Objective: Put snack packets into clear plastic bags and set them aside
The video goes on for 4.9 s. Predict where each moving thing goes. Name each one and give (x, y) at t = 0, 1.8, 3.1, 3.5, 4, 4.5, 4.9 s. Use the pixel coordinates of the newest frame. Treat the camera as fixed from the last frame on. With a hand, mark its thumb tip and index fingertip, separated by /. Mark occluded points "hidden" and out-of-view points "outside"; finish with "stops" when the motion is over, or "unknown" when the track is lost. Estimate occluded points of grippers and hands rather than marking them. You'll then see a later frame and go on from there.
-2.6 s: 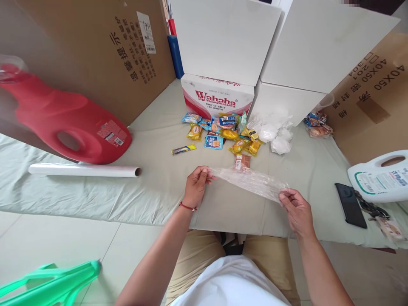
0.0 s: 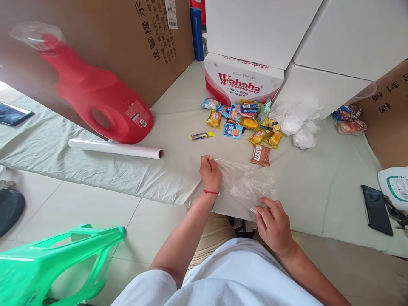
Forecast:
clear plastic bag: (247, 187) (230, 195) (247, 174) (248, 173) (248, 180) (241, 182) (243, 185)
right hand: (260, 211)/(253, 210) (229, 173)/(232, 177) (276, 151)/(276, 150) (225, 197)/(220, 182) (205, 217)/(203, 198) (268, 196)/(272, 188) (270, 210)/(273, 214)

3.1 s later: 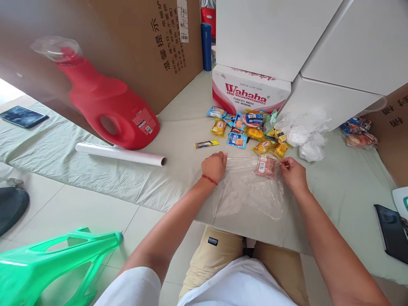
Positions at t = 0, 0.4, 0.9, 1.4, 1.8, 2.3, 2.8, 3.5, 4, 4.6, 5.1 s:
clear plastic bag: (252, 187) (252, 186) (252, 194) (245, 196) (246, 198) (248, 200) (246, 198) (241, 200) stops
dark brown snack packet: hidden hidden hidden hidden hidden hidden hidden hidden hidden (260, 130) (247, 186)
left hand: (225, 154)/(222, 159) (224, 154)/(222, 162) (227, 163)/(232, 160) (234, 162)/(236, 158) (236, 163)/(236, 159) (238, 167)/(241, 158) (239, 163)/(241, 154) stops
right hand: (282, 163)/(282, 162) (227, 211)/(222, 194) (205, 231)/(204, 210) (273, 212)/(277, 203) (276, 229)/(278, 233) (265, 169)/(269, 165) (286, 161)/(284, 161) (244, 132)/(242, 131) (239, 137)/(244, 136) (260, 117)/(260, 123) (244, 180)/(241, 181)

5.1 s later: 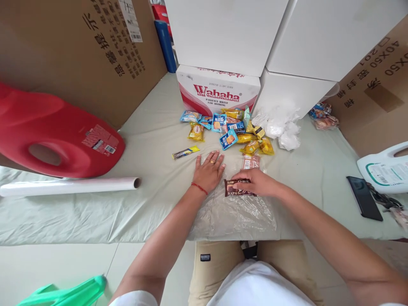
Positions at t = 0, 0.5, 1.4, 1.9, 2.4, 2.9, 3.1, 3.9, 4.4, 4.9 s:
clear plastic bag: (235, 207) (235, 207) (235, 207) (235, 207) (235, 207) (235, 207) (235, 207) (235, 207) (234, 200) (235, 198)
dark brown snack packet: (237, 187) (228, 181) (230, 193) (230, 194) (230, 194) (230, 194) (230, 194) hidden hidden hidden
yellow and black snack packet: (258, 131) (258, 131) (258, 131) (258, 131) (256, 128) (229, 191) (229, 189) (225, 185) (228, 186) (228, 186)
left hand: (224, 165)/(225, 155) (224, 165)/(225, 154) (223, 163)/(224, 155) (223, 165)/(225, 155) (223, 164)/(224, 155) (223, 164)/(225, 155) (223, 164)/(225, 155) (220, 158)/(223, 153) (210, 152)/(212, 149) (189, 150)/(197, 146)
right hand: (233, 184)/(230, 185) (234, 188)/(228, 183) (232, 195)/(229, 185) (274, 151)/(270, 151) (260, 131)/(262, 128) (242, 195)/(230, 192) (237, 202)/(230, 182) (228, 194)/(225, 180) (230, 159)/(234, 151) (230, 167)/(230, 167)

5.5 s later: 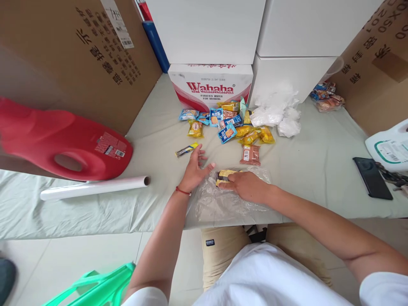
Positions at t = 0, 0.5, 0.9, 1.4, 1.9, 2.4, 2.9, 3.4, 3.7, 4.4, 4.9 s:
clear plastic bag: (226, 194) (226, 193) (236, 190) (237, 187) (227, 193) (233, 188) (231, 193) (239, 179) (235, 180) (215, 182) (218, 181)
yellow and black snack packet: (227, 178) (228, 179) (230, 178) (228, 179) (224, 181) (223, 182) (224, 177) (226, 176) (226, 177) (218, 179) (218, 181)
left hand: (213, 162)/(203, 147) (193, 183)/(190, 175) (220, 187)/(226, 188) (228, 190)/(210, 178) (204, 196)/(203, 198) (201, 188)/(205, 183) (215, 189)/(217, 185) (219, 191)/(228, 181) (218, 190)/(228, 183) (202, 190)/(202, 187) (203, 182)/(198, 184)
right hand: (234, 188)/(219, 186) (238, 188)/(227, 189) (237, 195)/(229, 191) (239, 188)/(228, 190) (240, 190)/(222, 190) (237, 193)/(222, 195) (234, 186)/(223, 190) (246, 206)/(238, 198) (243, 190)/(236, 190) (224, 171)/(222, 172) (221, 171)/(222, 170)

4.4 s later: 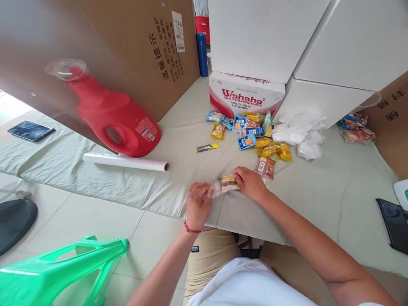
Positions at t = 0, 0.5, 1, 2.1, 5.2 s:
clear plastic bag: (224, 184) (227, 184) (226, 185) (244, 187) hidden
dark brown snack packet: hidden hidden (226, 184) (244, 186) hidden
left hand: (213, 189)/(212, 186) (214, 181)/(209, 182) (219, 177)/(218, 182) (250, 202)/(255, 200) unknown
right hand: (236, 176)/(234, 177) (234, 175)/(234, 175) (233, 188)/(220, 182) (259, 192)/(251, 189) (288, 132)/(290, 136)

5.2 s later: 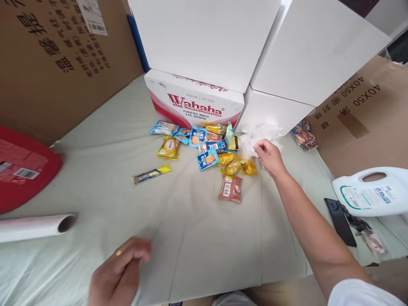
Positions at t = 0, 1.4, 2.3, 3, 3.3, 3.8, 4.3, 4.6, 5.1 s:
crumpled clear plastic bag: (254, 146) (225, 198) (231, 202) (238, 208) (232, 209) (221, 210) (221, 230) (225, 230) (241, 219)
right hand: (252, 148)/(254, 152) (223, 210)/(221, 208) (245, 207)/(242, 210) (252, 208)/(251, 209) (251, 210)/(251, 209) (243, 226)/(242, 226) (250, 207)/(241, 204) (250, 218)/(249, 214) (247, 228)/(246, 223)

